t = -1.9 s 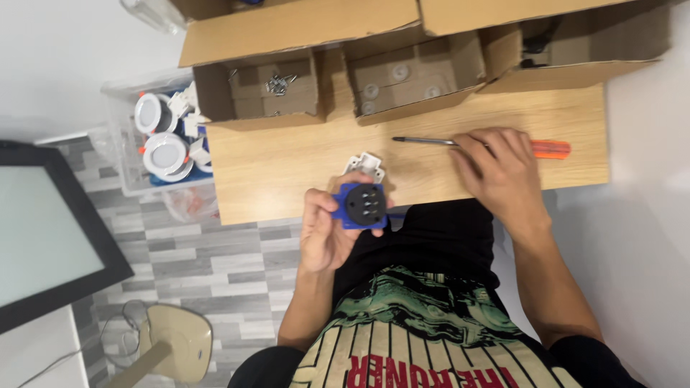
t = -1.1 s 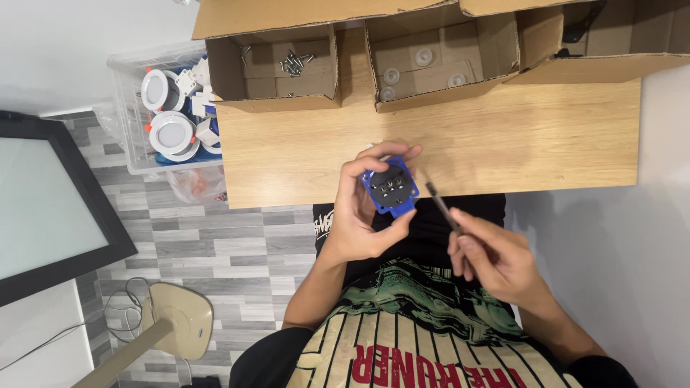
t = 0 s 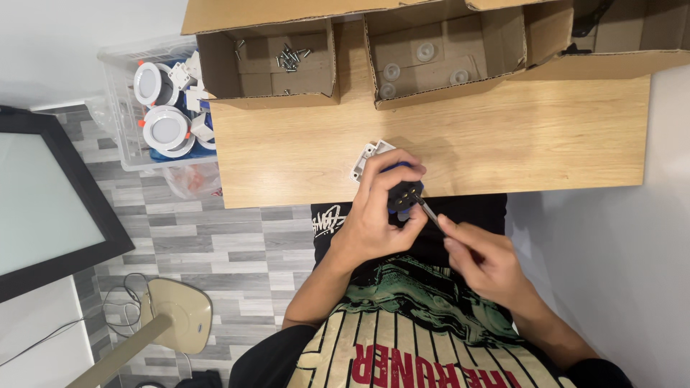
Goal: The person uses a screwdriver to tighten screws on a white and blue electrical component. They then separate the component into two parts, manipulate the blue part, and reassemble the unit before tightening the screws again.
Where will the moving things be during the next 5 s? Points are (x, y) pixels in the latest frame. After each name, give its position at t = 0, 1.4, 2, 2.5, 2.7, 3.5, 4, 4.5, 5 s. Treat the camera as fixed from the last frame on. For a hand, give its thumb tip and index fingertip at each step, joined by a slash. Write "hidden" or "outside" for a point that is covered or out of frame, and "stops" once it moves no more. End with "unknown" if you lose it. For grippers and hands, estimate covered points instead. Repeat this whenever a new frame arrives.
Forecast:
orange-handled screwdriver: (453, 238) (447, 254) (442, 259) (442, 257) (440, 261) (445, 272) (505, 183) (506, 152) (505, 154)
blue socket with flip lid: (403, 194) (399, 198) (392, 196) (396, 200) (398, 202) (400, 208) (366, 209) (373, 223) (403, 221)
left hand: (415, 201)/(422, 177) (419, 208)/(414, 184) (410, 203)/(406, 180) (417, 209)/(412, 184) (426, 215)/(414, 188) (419, 218)/(411, 195) (399, 240)/(377, 187) (332, 205)/(389, 213) (376, 199)/(426, 200)
right hand: (453, 244)/(440, 222) (448, 257)/(428, 233) (445, 261)/(424, 238) (439, 259)/(421, 234) (438, 266)/(422, 241) (449, 274)/(426, 249) (494, 190)/(489, 178) (504, 151)/(475, 151) (418, 250)/(429, 211)

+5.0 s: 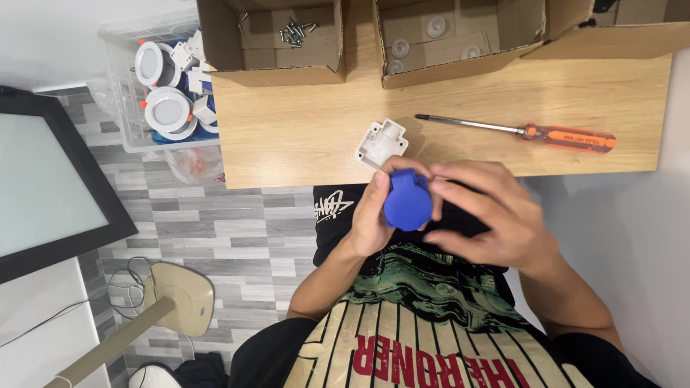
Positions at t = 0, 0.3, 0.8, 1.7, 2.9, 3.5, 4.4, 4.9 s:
blue socket with flip lid: (408, 202) (410, 208) (414, 217) (413, 213) (414, 214) (408, 213) (417, 200) (421, 196)
left hand: (380, 178)/(432, 181) (376, 185)/(435, 195) (371, 190)/(438, 213) (368, 190)/(447, 207) (369, 189)/(438, 211) (385, 220)/(429, 199) (436, 231)/(421, 175) (429, 229)/(419, 185)
right hand: (422, 231)/(435, 190) (398, 236)/(408, 191) (435, 224)/(428, 196) (446, 180)/(445, 189) (438, 196)/(432, 188) (402, 238)/(408, 200) (437, 210)/(437, 196) (444, 222)/(445, 175)

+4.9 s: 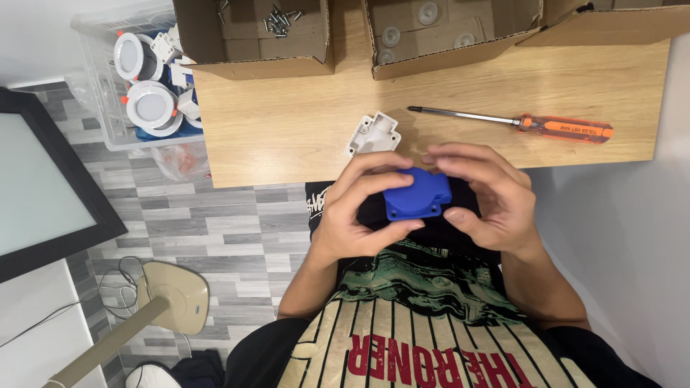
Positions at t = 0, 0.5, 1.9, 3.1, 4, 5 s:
white plastic socket housing: (374, 137) (374, 137) (374, 137) (386, 159) (407, 155) (414, 168)
left hand: (425, 228)/(414, 182) (425, 229)/(414, 172) outside (410, 183)/(394, 133) (409, 196)/(380, 129) (426, 228)/(401, 139)
right hand: (441, 219)/(441, 171) (443, 220)/(450, 191) (406, 174)/(416, 143) (422, 162)/(423, 122) (404, 185)/(419, 142) (407, 194)/(434, 138)

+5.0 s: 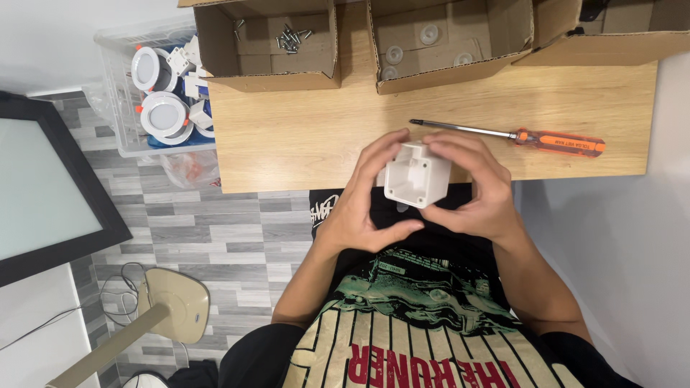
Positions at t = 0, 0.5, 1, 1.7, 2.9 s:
white plastic socket housing: (416, 175) (411, 165) (421, 174) (415, 171) (409, 159)
left hand: (427, 232)/(404, 147) (414, 201)/(394, 149) (421, 223)/(399, 151) (415, 203)/(400, 164) (403, 181)/(389, 141)
right hand: (409, 200)/(435, 147) (416, 206)/(437, 140) (420, 215)/(437, 138) (426, 200)/(431, 131) (419, 199)/(431, 141)

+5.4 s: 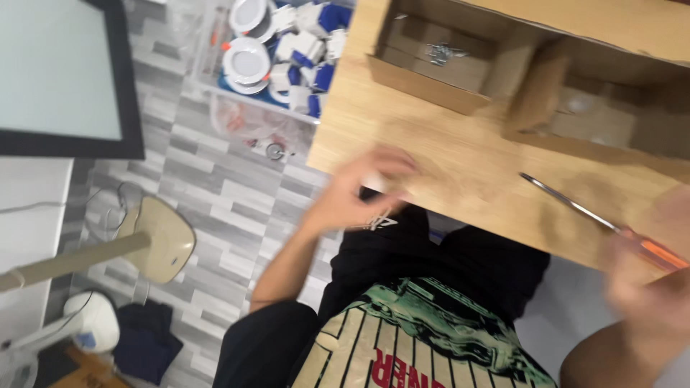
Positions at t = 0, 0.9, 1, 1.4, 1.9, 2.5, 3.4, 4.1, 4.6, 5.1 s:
assembled white and blue socket box: hidden (287, 84) (288, 83) (288, 82) (283, 70) (466, 212) (481, 230) (483, 229) (486, 227) (478, 226)
small white round cap: hidden hidden hidden hidden hidden (450, 203) hidden (473, 217) (470, 215) (468, 213)
left hand: (409, 199)/(416, 178) (305, 83)/(279, 68) (306, 90)/(281, 68) (309, 90)/(281, 61) (308, 88)/(265, 47) (473, 243)/(457, 192) (472, 237)/(487, 234) (493, 254)/(509, 228) (488, 240)/(490, 230) (475, 233)/(486, 237)
right hand: (624, 206)/(655, 224) (451, 239)/(454, 236) (452, 239)/(455, 236) (453, 239)/(457, 235) (468, 251)/(473, 241) (460, 257)/(511, 215) (464, 241)/(491, 212) stops

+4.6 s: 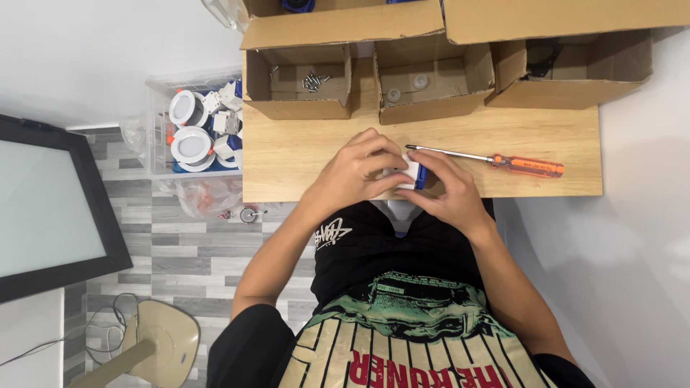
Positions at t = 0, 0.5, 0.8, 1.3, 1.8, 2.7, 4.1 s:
assembled white and blue socket box: (409, 174) (405, 176) (407, 174) (406, 177) (407, 179) (402, 174) (398, 161)
small white round cap: (396, 168) (395, 168) (395, 168) hidden hidden (396, 122) (422, 92)
left hand: (411, 183)/(409, 173) (398, 180)/(408, 180) (424, 187)/(412, 164) (404, 182)/(408, 183) (394, 187)/(414, 191) (402, 130)/(396, 119) (420, 187)/(413, 158)
right hand: (402, 194)/(412, 160) (401, 196)/(410, 162) (401, 196)/(412, 163) (399, 194)/(413, 164) (401, 195)/(413, 164) (402, 197)/(412, 162) (512, 179)/(522, 166)

